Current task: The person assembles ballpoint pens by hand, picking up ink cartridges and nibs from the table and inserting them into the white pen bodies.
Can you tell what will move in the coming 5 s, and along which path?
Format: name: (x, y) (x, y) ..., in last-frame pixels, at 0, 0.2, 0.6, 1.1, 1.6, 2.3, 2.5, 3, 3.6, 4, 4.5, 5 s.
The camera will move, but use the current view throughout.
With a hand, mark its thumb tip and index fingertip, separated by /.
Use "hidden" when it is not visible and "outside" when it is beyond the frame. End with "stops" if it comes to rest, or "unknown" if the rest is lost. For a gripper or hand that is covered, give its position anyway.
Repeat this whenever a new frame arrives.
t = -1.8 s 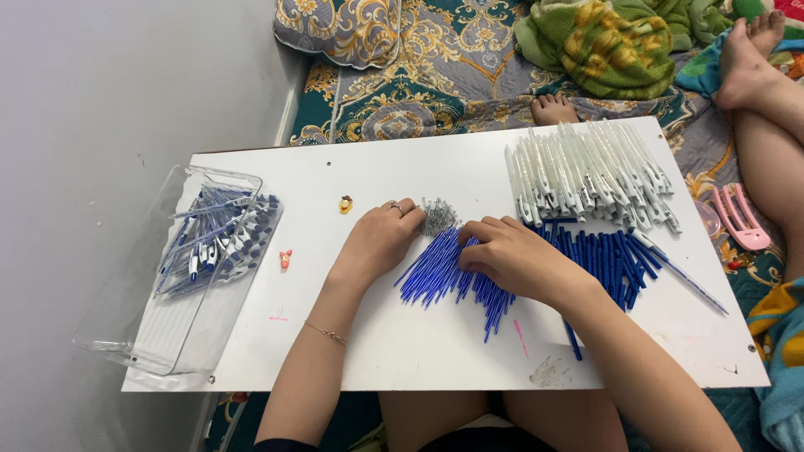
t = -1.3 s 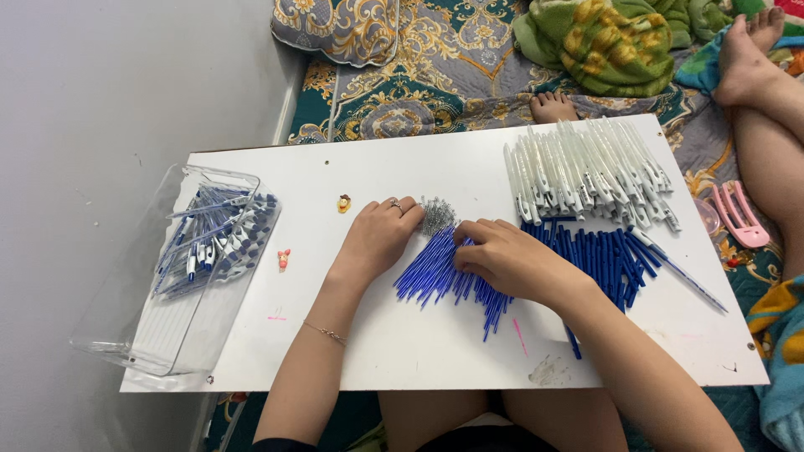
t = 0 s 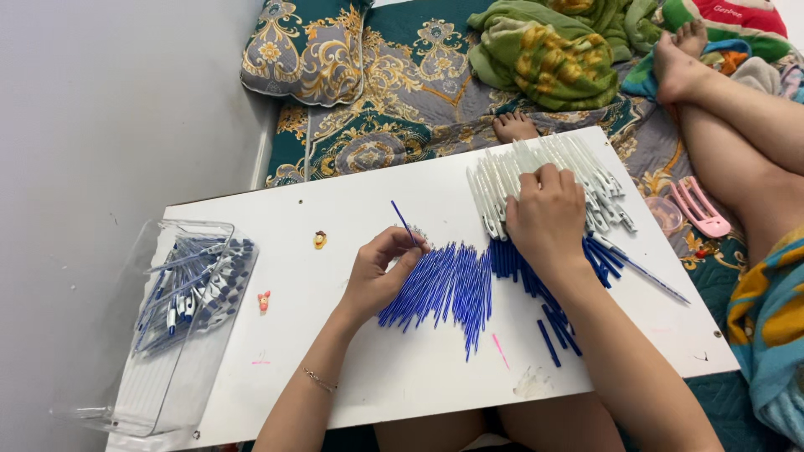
thin blue ink cartridge: (406, 226) (396, 224) (373, 222) (369, 222) (371, 210) hidden hidden hidden hidden hidden hidden hidden
white translucent pen body: hidden hidden (497, 159) (468, 255) (423, 274) (387, 265) (388, 263) (404, 255) (392, 260) (388, 258) (391, 260) (383, 259)
dark blue pen plunger: hidden hidden hidden hidden hidden hidden hidden (478, 246) (460, 247) (437, 254) stops
left hand: (423, 251)/(427, 243) (418, 249)/(423, 242) (397, 237)/(400, 230) (390, 234)/(393, 225) (396, 236)/(404, 223) (384, 234)/(394, 226) (394, 242)/(395, 224) (423, 257)/(425, 242) (422, 254)/(416, 256) (418, 252)/(418, 255) (418, 252)/(418, 249) (413, 254)/(401, 248)
right hand: (514, 201)/(526, 184) (519, 201)/(531, 198) (481, 197)/(485, 183) (434, 252)/(441, 246) (420, 259)/(413, 260) (505, 258)/(521, 262) (505, 255)/(522, 265) (489, 254)/(474, 234) (460, 255)/(457, 245) (449, 261)/(445, 262) (450, 256)/(440, 257) (450, 254)/(440, 248)

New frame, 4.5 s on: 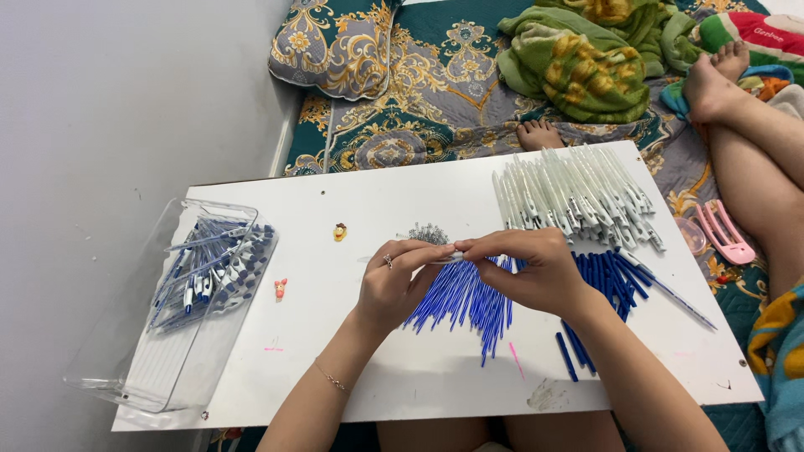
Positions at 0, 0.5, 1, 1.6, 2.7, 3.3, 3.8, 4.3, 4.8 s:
white translucent pen body: (417, 257) (409, 256) (407, 258) (193, 252) hidden hidden hidden hidden hidden
thin blue ink cartridge: hidden hidden hidden hidden hidden (492, 213) (486, 216) (462, 224) (443, 230)
left hand: (444, 252)/(446, 249) (438, 254)/(428, 247) (439, 256)/(428, 247) (211, 259)/(223, 242) (411, 241)/(408, 241) (440, 254)/(442, 258) (446, 258)/(446, 261) (453, 261)/(456, 263) (462, 255)/(463, 257)
right hand: (476, 259)/(467, 260) (477, 257)/(468, 250) (470, 253)/(453, 249) (456, 289)/(437, 285) (457, 250)/(451, 251) (465, 235)/(463, 226) (465, 240)/(462, 232) (449, 253)/(452, 248) (524, 208)/(535, 198)

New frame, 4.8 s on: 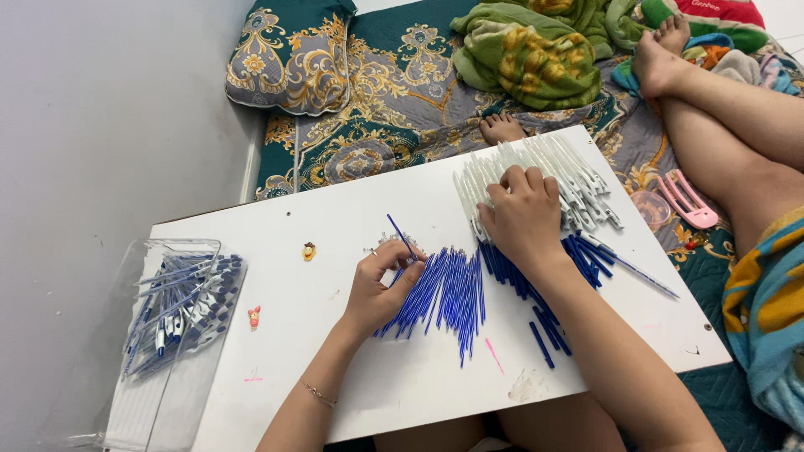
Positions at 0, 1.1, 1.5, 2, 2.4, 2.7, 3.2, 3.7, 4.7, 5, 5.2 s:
thin blue ink cartridge: (403, 239) (358, 227) (370, 235) (378, 237) (374, 240) (361, 227) (371, 225) hidden hidden hidden hidden
white translucent pen body: hidden (423, 261) (424, 273) (439, 303) (428, 295) (403, 298) (391, 285) (391, 261) stops
dark blue pen plunger: hidden hidden hidden hidden hidden hidden hidden (454, 257) (431, 244) stops
left hand: (425, 261)/(427, 262) (391, 243)/(400, 236) (403, 252)/(414, 247) (404, 265)/(427, 267) (409, 273)/(424, 272) (388, 268)/(403, 273) (386, 269)/(398, 272) (392, 268)/(409, 255) (405, 260)/(407, 249) stops
right hand: (485, 205)/(494, 193) (409, 270)/(405, 249) (406, 279)/(405, 265) (403, 307)/(417, 252) (405, 307)/(412, 251) (479, 277)/(514, 283) (533, 339)/(555, 348) (452, 257)/(460, 249) (429, 245)/(422, 235) stops

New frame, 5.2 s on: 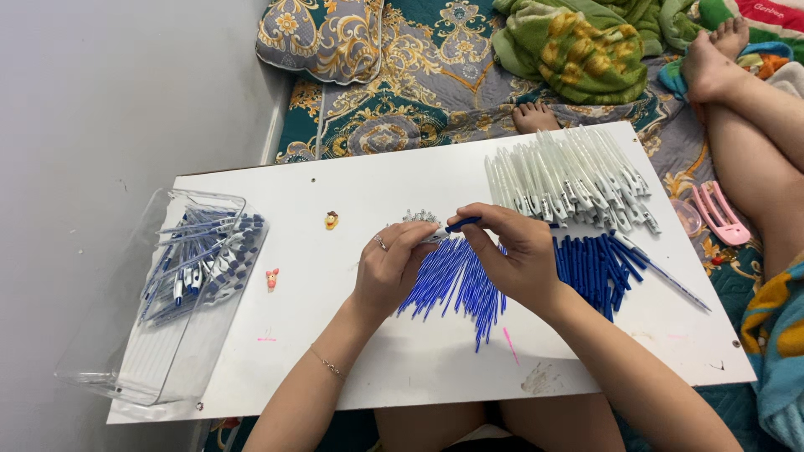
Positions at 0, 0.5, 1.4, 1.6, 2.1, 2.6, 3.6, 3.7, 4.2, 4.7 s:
white translucent pen body: (421, 239) (418, 241) (178, 228) hidden hidden hidden hidden hidden hidden hidden
dark blue pen plunger: (466, 223) (453, 233) hidden hidden hidden hidden hidden hidden hidden hidden
thin blue ink cartridge: hidden hidden hidden hidden hidden (451, 216) (489, 209) (487, 210) (485, 214) (474, 222)
small metal spring: hidden hidden hidden hidden hidden (402, 228) (432, 229) (437, 229) stops
left hand: (435, 239)/(437, 226) (434, 241)/(424, 222) (198, 235)/(216, 213) (208, 243)/(221, 220) (408, 239)/(414, 231) (401, 232)/(400, 229) (426, 230)/(422, 226) (431, 234)/(426, 229) (432, 233)/(428, 228) (439, 240)/(435, 234)
right hand: (465, 224)/(456, 212) (457, 231)/(442, 220) (447, 252)/(433, 243) (447, 275)/(434, 271) (441, 268)/(437, 266) (451, 232)/(450, 229) (466, 216)/(468, 212) (462, 220)/(466, 214) (462, 223)/(467, 217) (452, 234)/(456, 227)

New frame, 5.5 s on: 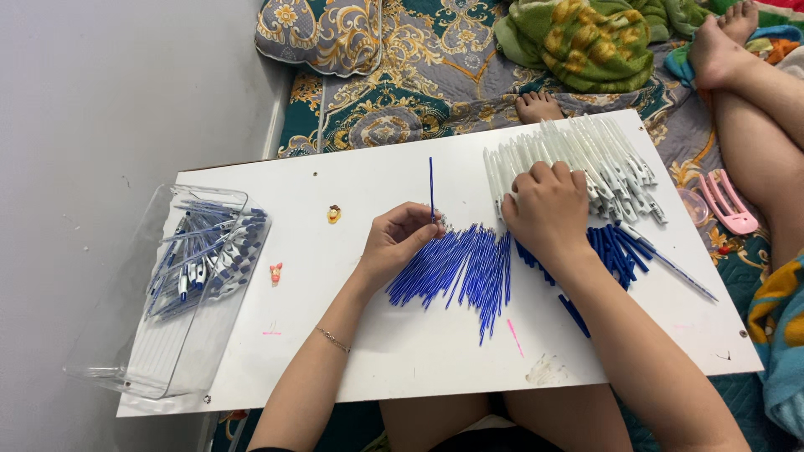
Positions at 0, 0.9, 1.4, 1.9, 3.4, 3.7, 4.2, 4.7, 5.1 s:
thin blue ink cartridge: (432, 193) (447, 197) (464, 206) (386, 186) (372, 164) (405, 172) (409, 177) hidden hidden
white translucent pen body: hidden (511, 145) (551, 145) (463, 258) (418, 246) (420, 252) (424, 254) (425, 244) (425, 240)
dark blue pen plunger: hidden hidden hidden hidden hidden hidden hidden (505, 223) (471, 225)
left hand: (440, 229)/(445, 217) (449, 235)/(451, 222) (453, 244)/(456, 231) (410, 206)/(410, 199) (402, 212)/(405, 191) (415, 218)/(415, 196) (421, 223)/(420, 195) (435, 236)/(430, 216) (455, 253)/(449, 232)
right hand: (510, 197)/(520, 191) (516, 167)/(517, 164) (529, 161)/(523, 148) (444, 249)/(452, 254) (530, 236)/(544, 251) (515, 237)/(527, 246) (514, 242)/(527, 250) (499, 228)/(508, 227) (473, 231)/(474, 199)

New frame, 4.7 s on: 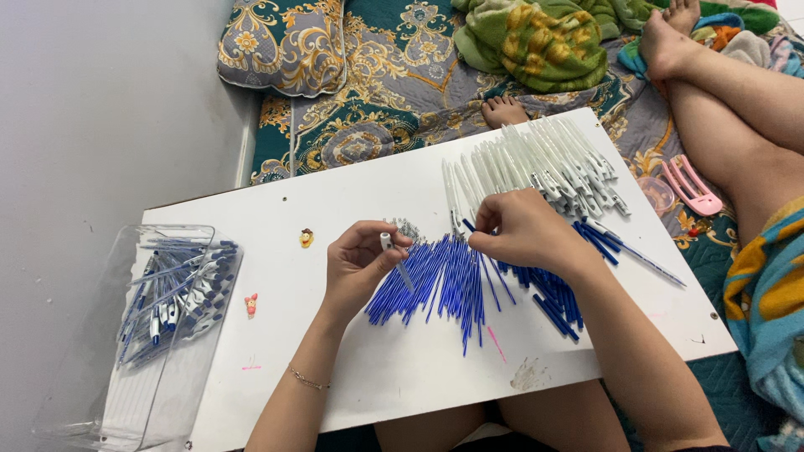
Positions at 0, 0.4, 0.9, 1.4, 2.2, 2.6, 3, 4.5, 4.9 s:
white translucent pen body: (397, 261) (395, 258) (393, 257) (390, 260) (390, 260) (201, 224) hidden hidden hidden
dark blue pen plunger: (475, 231) (437, 240) (430, 238) (417, 246) (310, 221) (266, 211) hidden hidden hidden
left hand: (406, 252)/(399, 232) (427, 267)/(417, 248) (423, 258)/(415, 242) (417, 259)/(391, 243) (420, 259)/(390, 235) (249, 214)/(256, 200) (184, 272)/(199, 250) (383, 258)/(387, 254) (402, 262)/(405, 255)
right hand: (470, 237)/(479, 234) (440, 245)/(437, 214) (427, 247)/(427, 228) (421, 250)/(404, 232) (420, 248)/(400, 230) (413, 253)/(399, 217) (421, 272)/(406, 269) (415, 277)/(416, 276) (424, 231)/(422, 225)

